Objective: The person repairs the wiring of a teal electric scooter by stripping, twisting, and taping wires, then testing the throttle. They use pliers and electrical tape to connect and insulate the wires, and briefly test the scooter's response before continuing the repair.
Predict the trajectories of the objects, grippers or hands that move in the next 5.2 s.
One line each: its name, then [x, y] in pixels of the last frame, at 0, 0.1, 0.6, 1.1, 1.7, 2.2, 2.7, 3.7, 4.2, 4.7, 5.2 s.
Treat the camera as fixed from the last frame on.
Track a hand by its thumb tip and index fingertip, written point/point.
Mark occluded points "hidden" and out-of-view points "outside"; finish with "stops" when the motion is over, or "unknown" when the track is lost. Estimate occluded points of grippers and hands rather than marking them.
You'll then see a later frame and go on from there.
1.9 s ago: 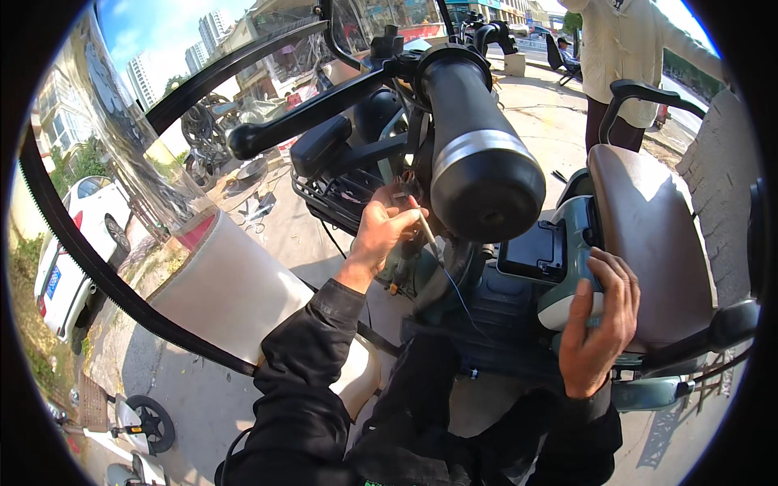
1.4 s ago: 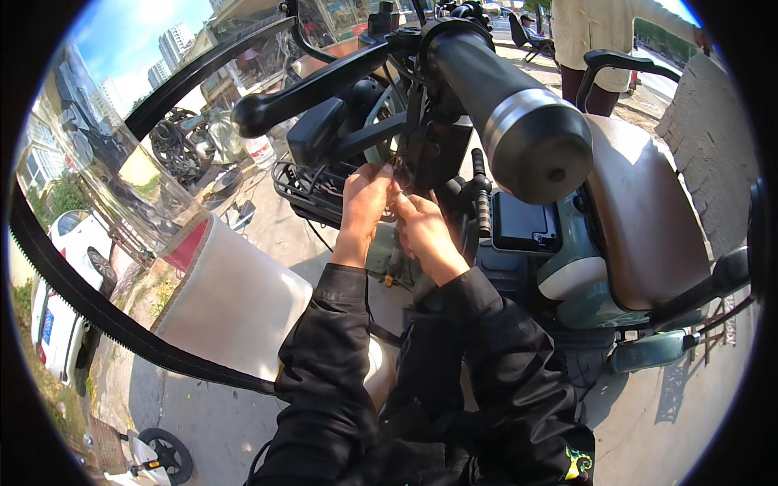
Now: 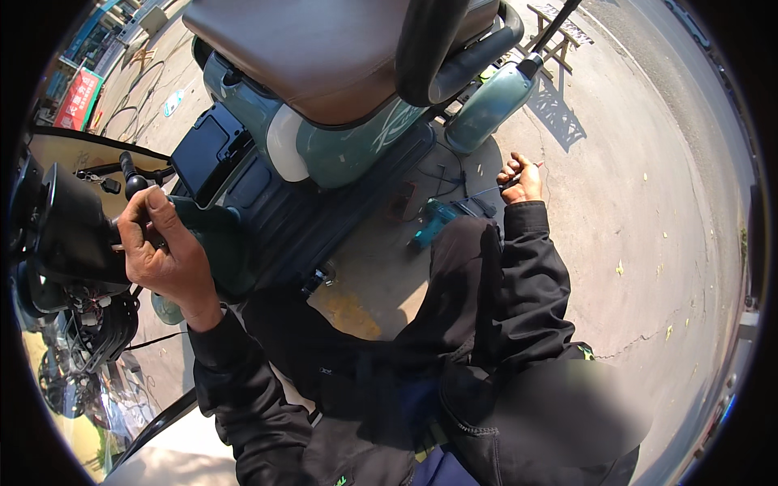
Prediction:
test light probe with blue wire: [515, 179] [501, 179] [474, 200] [462, 189] [466, 186] hidden hidden hidden [523, 288] [352, 291] [62, 189]
red multimeter: [402, 200] [402, 200] [402, 200] [402, 200] [402, 200] [402, 200] [401, 191] [308, 293] [253, 229] [245, 247] [164, 352]
red multimeter probe with lead: hidden hidden hidden hidden hidden hidden hidden [334, 257] [521, 275] [382, 312] [66, 176]
left hand: [159, 192]/[153, 194] [212, 159]/[201, 157] [249, 114]/[219, 92] [239, 126]/[230, 106] [222, 139]/[207, 115] [210, 151]/[207, 132] [270, 124]/[232, 98] [341, 322]/[305, 275] [267, 234]/[257, 222] [267, 253]/[265, 250] [86, 334]/[84, 325]
right hand: [517, 152]/[513, 153] [501, 161]/[499, 162] [475, 200]/[474, 197] [458, 195]/[461, 193] [469, 196]/[468, 193] [421, 193]/[432, 190] [390, 196]/[410, 192] [309, 280]/[328, 247] [496, 291]/[486, 269] [322, 324]/[339, 326] [50, 224]/[59, 202]

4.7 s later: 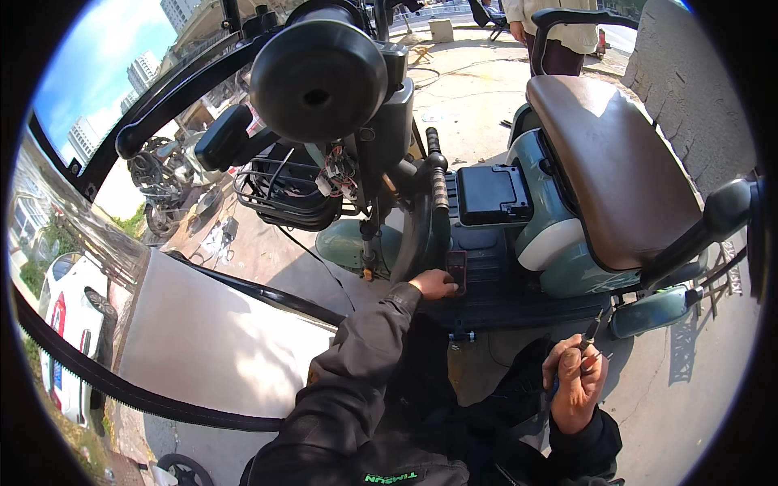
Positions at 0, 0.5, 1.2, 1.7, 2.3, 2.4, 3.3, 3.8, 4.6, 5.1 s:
test light probe with blue wire: [586, 343] [497, 134] [399, 163] [380, 161] [363, 173] [368, 176] [389, 182] [388, 178] [377, 175] [379, 176]
red multimeter: [456, 272] [428, 272] stops
red multimeter probe with lead: [590, 362] [513, 137] [407, 164] [387, 164] hidden hidden [408, 189] [411, 190] [398, 181] [397, 180]
wire bundle with connector: [337, 168] [337, 168] [342, 170] [360, 164] [344, 160] [346, 162] [364, 156] stops
left hand: [456, 289]/[451, 286] [307, 186]/[309, 181] [340, 170]/[335, 154] [346, 164]/[344, 157] [333, 152]/[337, 143] [330, 154]/[334, 146] [360, 155]/[351, 151] [354, 154]/[357, 143] stops
right hand: [568, 346]/[547, 361] [467, 133]/[466, 127] [374, 167]/[373, 161] [362, 177]/[357, 170] [343, 178]/[341, 171] [349, 181]/[348, 174] [387, 182]/[380, 184] [387, 182]/[383, 185] [377, 179]/[376, 183] [379, 177]/[381, 185]

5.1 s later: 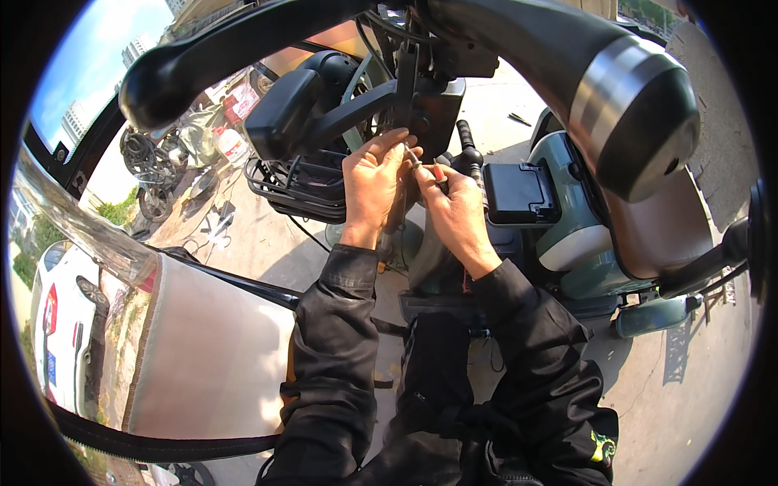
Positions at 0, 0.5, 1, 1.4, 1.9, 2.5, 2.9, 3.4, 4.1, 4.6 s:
test light probe with blue wire: [419, 170] [417, 186] [412, 197] [410, 200] [406, 201] [405, 200] [406, 200] [405, 203] [404, 192] [401, 196]
red multimeter probe with lead: [439, 175] [434, 168] [439, 168] [443, 168] [443, 168] [425, 162] [421, 157] [421, 156] [416, 147] [415, 148]
right hand: [421, 171]/[419, 179] [410, 167]/[409, 171] [409, 166]/[401, 172] [416, 169]/[406, 167] [415, 173]/[407, 172] [425, 156]/[433, 160] [424, 153]/[425, 155] [421, 149]/[425, 149] [414, 146]/[422, 148] [412, 149]/[421, 151]

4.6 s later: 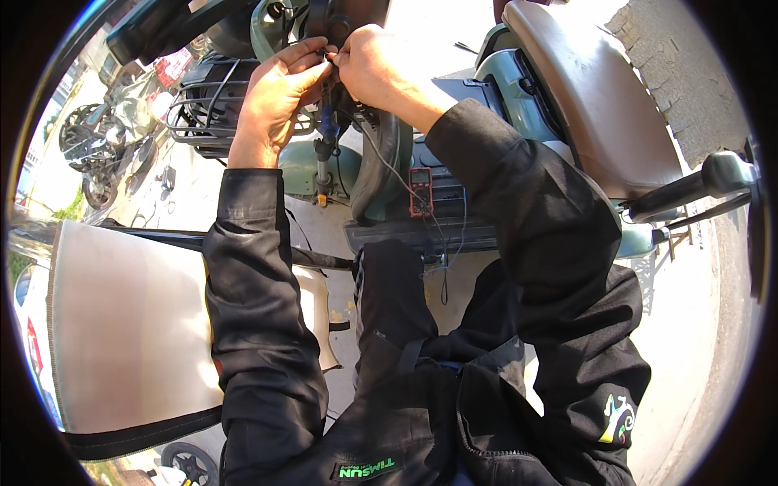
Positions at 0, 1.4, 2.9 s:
red multimeter probe with lead: [339, 61] [337, 66] outside
left hand: [324, 64]/[323, 44] [326, 69]/[322, 49] [322, 81]/[314, 61]
right hand: [335, 62]/[347, 63] [331, 61]/[342, 66] outside

